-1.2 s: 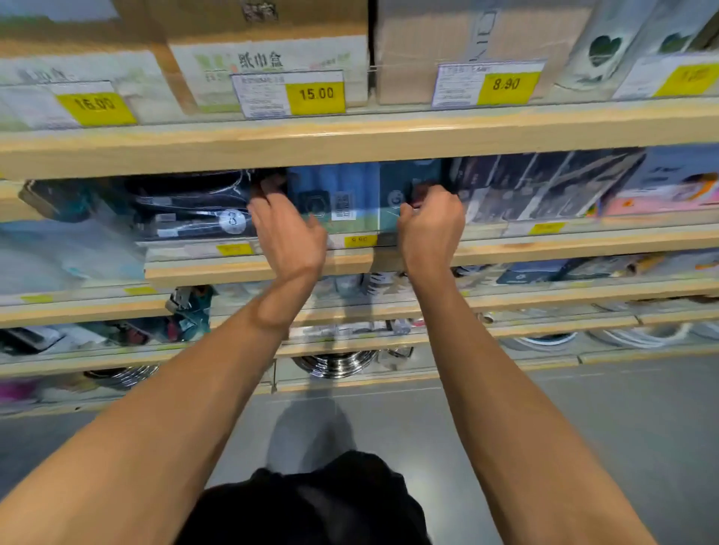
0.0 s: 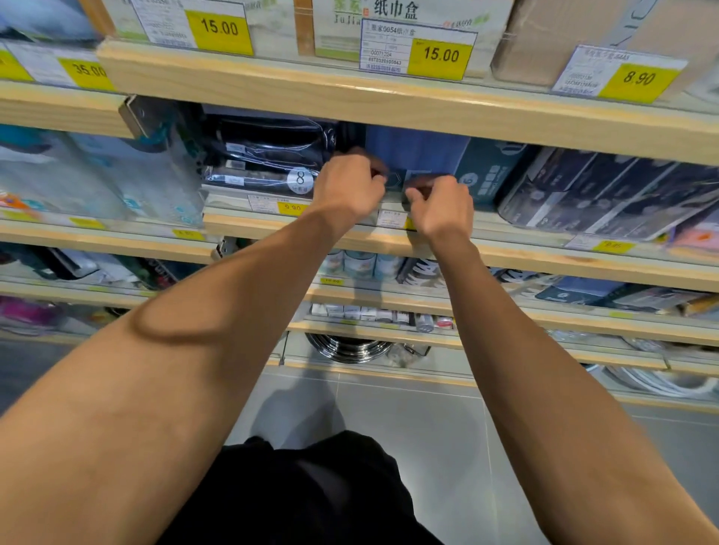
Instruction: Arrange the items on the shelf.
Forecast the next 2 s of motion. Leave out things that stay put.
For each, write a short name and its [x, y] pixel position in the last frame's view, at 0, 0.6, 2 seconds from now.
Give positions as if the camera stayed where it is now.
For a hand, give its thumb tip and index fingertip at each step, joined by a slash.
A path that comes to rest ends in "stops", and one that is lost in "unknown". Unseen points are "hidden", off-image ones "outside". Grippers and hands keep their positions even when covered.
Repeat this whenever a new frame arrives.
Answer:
left hand: [380, 172]/[376, 174] [347, 192]/[360, 187] [33, 200]/[41, 192]
right hand: [410, 186]/[408, 186] [368, 177]/[368, 172] [119, 213]/[129, 205]

